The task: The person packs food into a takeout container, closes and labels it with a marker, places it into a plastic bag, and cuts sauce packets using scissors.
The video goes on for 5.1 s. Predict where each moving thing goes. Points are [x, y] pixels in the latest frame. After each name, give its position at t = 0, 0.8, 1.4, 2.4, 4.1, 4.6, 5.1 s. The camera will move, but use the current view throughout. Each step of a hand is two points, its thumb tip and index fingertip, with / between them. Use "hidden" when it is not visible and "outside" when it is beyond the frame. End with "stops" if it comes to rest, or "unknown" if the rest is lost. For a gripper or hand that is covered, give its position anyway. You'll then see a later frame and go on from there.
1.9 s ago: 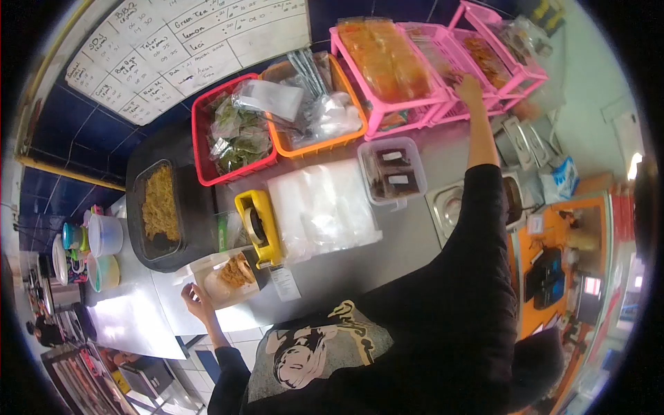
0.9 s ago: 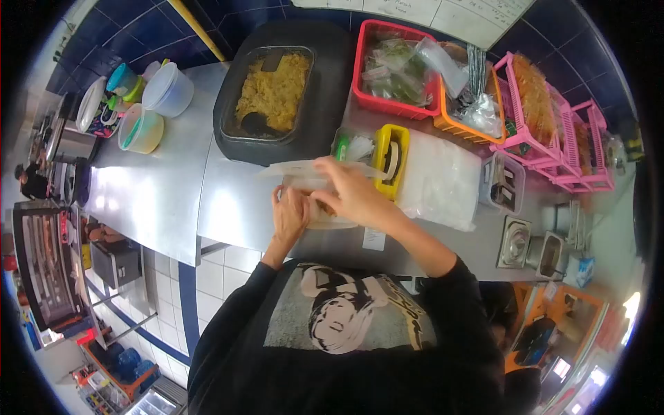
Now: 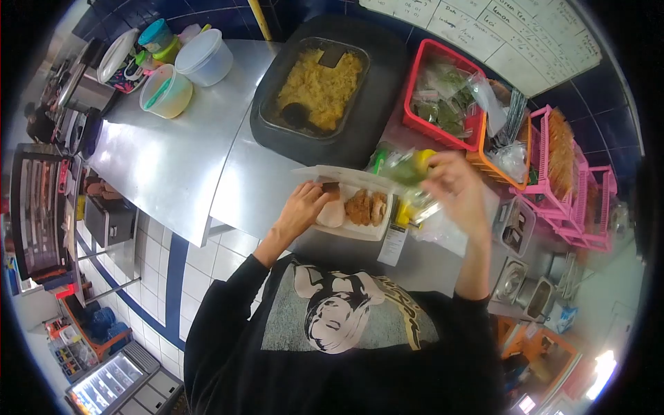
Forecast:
clear packet of greens: [405, 171] [331, 189] stops
black mesh food cover: [327, 91] [327, 91] [383, 8] [373, 5] hidden [339, 32] [319, 61]
black serving spoon: [297, 116] [297, 116] hidden [313, 126] hidden [369, 224] [297, 118]
left hand: [321, 203]/[329, 196] [273, 148]/[279, 149] outside [283, 120]/[304, 123] unknown
right hand: [426, 183]/[427, 166] [360, 190]/[359, 174] [311, 123]/[311, 123] [328, 129]/[326, 128] unknown

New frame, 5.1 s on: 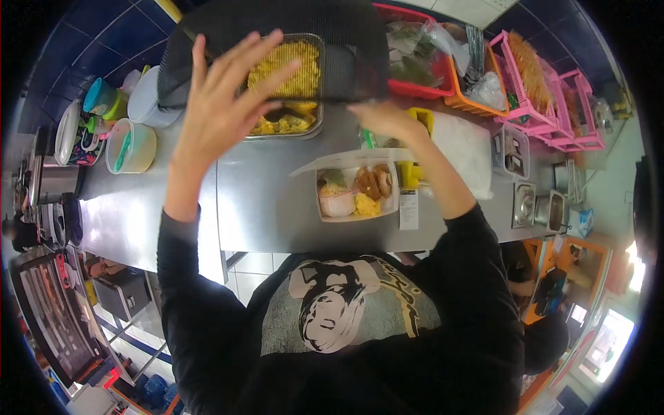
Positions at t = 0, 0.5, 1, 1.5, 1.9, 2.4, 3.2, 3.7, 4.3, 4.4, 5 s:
black mesh food cover: [278, 57] [286, 83] stops
green highlighter marker: [368, 138] [377, 137] [416, 229] [444, 216] [426, 215] [430, 217] [428, 221] [425, 224] [426, 233] [428, 234] [443, 172]
green marker cap: hidden hidden [388, 239] [397, 241] [386, 242] [386, 242] [386, 242] [386, 241] [389, 232] [389, 231] [413, 165]
left hand: [267, 103]/[299, 65] [284, 163]/[302, 136] [396, 251]/[386, 229] [407, 250]/[402, 237] [394, 248]/[394, 237] [394, 247]/[395, 236] [393, 248]/[395, 234] [394, 248]/[394, 234] [400, 241]/[396, 231] [397, 240]/[393, 231] [393, 209]/[381, 186]
right hand: [357, 116]/[345, 108] [384, 136]/[374, 131] [419, 226]/[416, 221] [448, 213]/[443, 210] [423, 213]/[424, 211] [426, 213]/[428, 213] [422, 218]/[425, 217] [423, 220]/[425, 220] [427, 233]/[430, 230] [426, 233]/[429, 229] [435, 180]/[436, 172]

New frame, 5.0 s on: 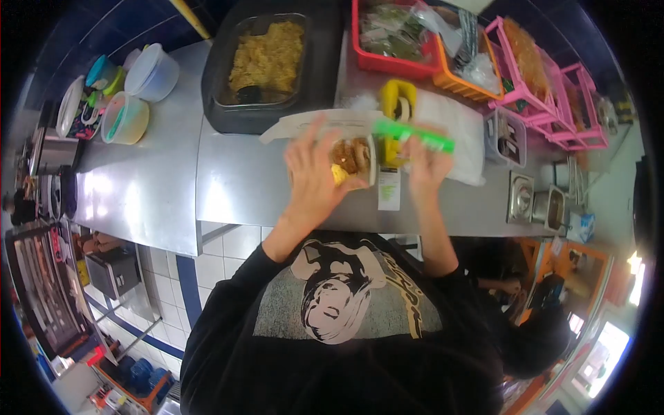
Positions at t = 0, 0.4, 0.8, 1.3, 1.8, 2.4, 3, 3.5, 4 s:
orange takeout box with white interior: [342, 156] [324, 159] [303, 159] [308, 158] [309, 173] [319, 176] [309, 178] [310, 180] [321, 166]
green highlighter marker: [417, 136] [345, 86] stops
green marker cap: [384, 128] [345, 101] stops
left hand: [355, 169]/[338, 139] [258, 154]/[259, 146] [232, 153]/[232, 149] [248, 146]/[247, 132] [258, 184]/[258, 158] [287, 176]/[277, 163] [287, 208]/[298, 156] [296, 209]/[308, 166] [331, 190]/[314, 159]
right hand: [402, 136]/[403, 128] [363, 90]/[365, 74] [340, 137]/[340, 120] [343, 131]/[342, 126] [345, 175]/[333, 159] [341, 172]/[340, 149] [337, 206]/[308, 167] [386, 163]/[388, 150] [411, 151]/[403, 156]

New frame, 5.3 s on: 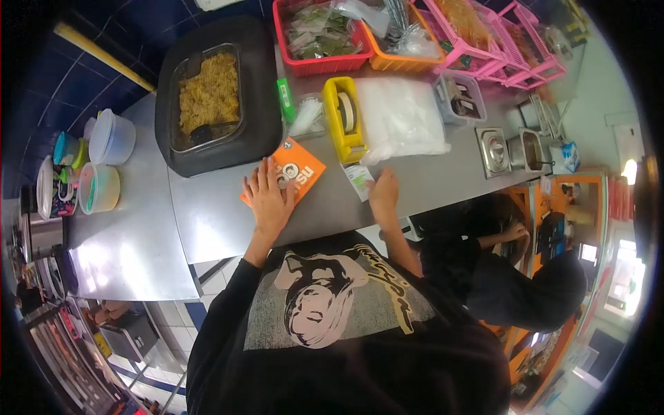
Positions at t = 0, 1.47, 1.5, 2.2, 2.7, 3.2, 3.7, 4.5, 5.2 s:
orange takeout box with white interior: [287, 176] [295, 188] [295, 187] [290, 189] [293, 189] [298, 186] [292, 191] [303, 187] [303, 187]
white paper order receipt: [360, 182] [299, 191] [299, 190] [299, 192] [299, 192] [299, 192] [298, 191] [304, 189] [304, 189]
large clear plastic bag: hidden hidden hidden hidden hidden hidden hidden [401, 120] [491, 246]
left hand: [290, 183]/[272, 160] [301, 212]/[292, 193] [302, 211]/[291, 193] [300, 206]/[287, 182] [298, 206]/[286, 182] [298, 207]/[268, 182] [299, 210]/[278, 187] outside [460, 368]/[525, 286]
right hand: [369, 180]/[380, 173] [357, 137]/[351, 142] [361, 139]/[354, 144] [306, 179]/[303, 156] [357, 135]/[355, 139] [364, 158]/[366, 159] [298, 179]/[298, 158] [408, 134]/[412, 133] [545, 210]/[529, 203]

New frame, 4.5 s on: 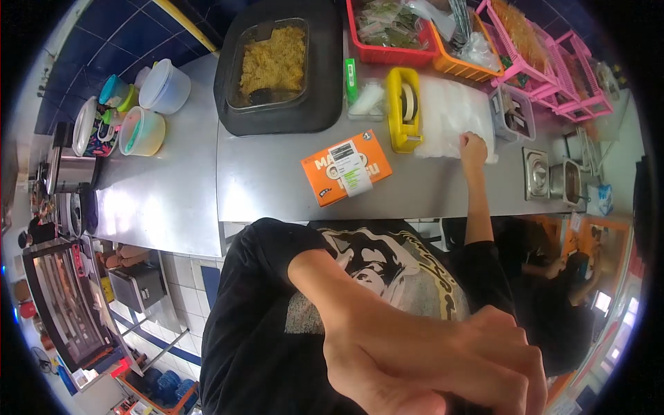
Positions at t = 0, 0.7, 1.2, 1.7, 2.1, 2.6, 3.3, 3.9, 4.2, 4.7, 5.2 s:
large clear plastic bag: [456, 122] [521, 240] [496, 263] [511, 251] [485, 208] [494, 233] [562, 263] [520, 224] [460, 243] [453, 215] [449, 195]
left hand: [320, 391]/outside [504, 345]/[567, 272] [477, 259]/[480, 251] [521, 203]/[516, 204] [521, 226]/[519, 218] [506, 236]/[505, 235] [545, 240]/[564, 204] [497, 173]/[506, 169] [435, 203]/[438, 199] [403, 183]/[413, 172] [423, 205]/[445, 170]
right hand: [461, 137]/[464, 137] [584, 216]/[570, 208] [569, 300]/[563, 292] [555, 315]/[548, 309] [563, 307]/[568, 302] [527, 278]/[526, 273] [599, 321]/[603, 317] [526, 272]/[529, 269] [506, 279]/[505, 270] [500, 256]/[508, 245] [461, 204]/[477, 188]

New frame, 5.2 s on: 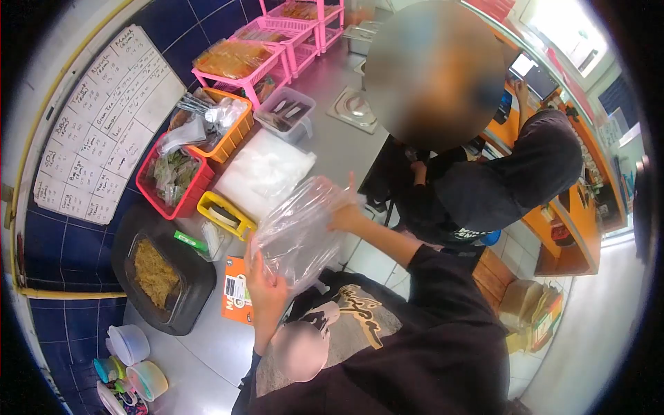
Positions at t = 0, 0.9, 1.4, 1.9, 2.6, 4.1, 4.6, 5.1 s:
orange takeout box with white interior: [240, 292] [220, 282] [260, 275] [253, 291] [256, 285] stops
white paper order receipt: [238, 292] [216, 292] [256, 278] [235, 289] [237, 275] [237, 275] hidden hidden
large clear plastic bag: [301, 230] [335, 253] [280, 271] [271, 269] [254, 298] stops
small clear plastic utensil packets: hidden hidden hidden hidden hidden [208, 103] [189, 238] [188, 289]
left hand: [274, 272]/[255, 243] [297, 298]/[285, 274] [221, 312]/[196, 283] [190, 315]/[162, 284] [157, 321]/[137, 289] [218, 122]/[213, 110] [174, 222]/[170, 220] [203, 342]/[191, 332]
right hand: [322, 218]/[314, 197] [244, 298]/[192, 301] [268, 286]/[240, 279] [246, 299]/[221, 308] [204, 237]/[187, 237] [216, 53]/[216, 48] [187, 239]/[178, 225] [209, 288]/[195, 282]

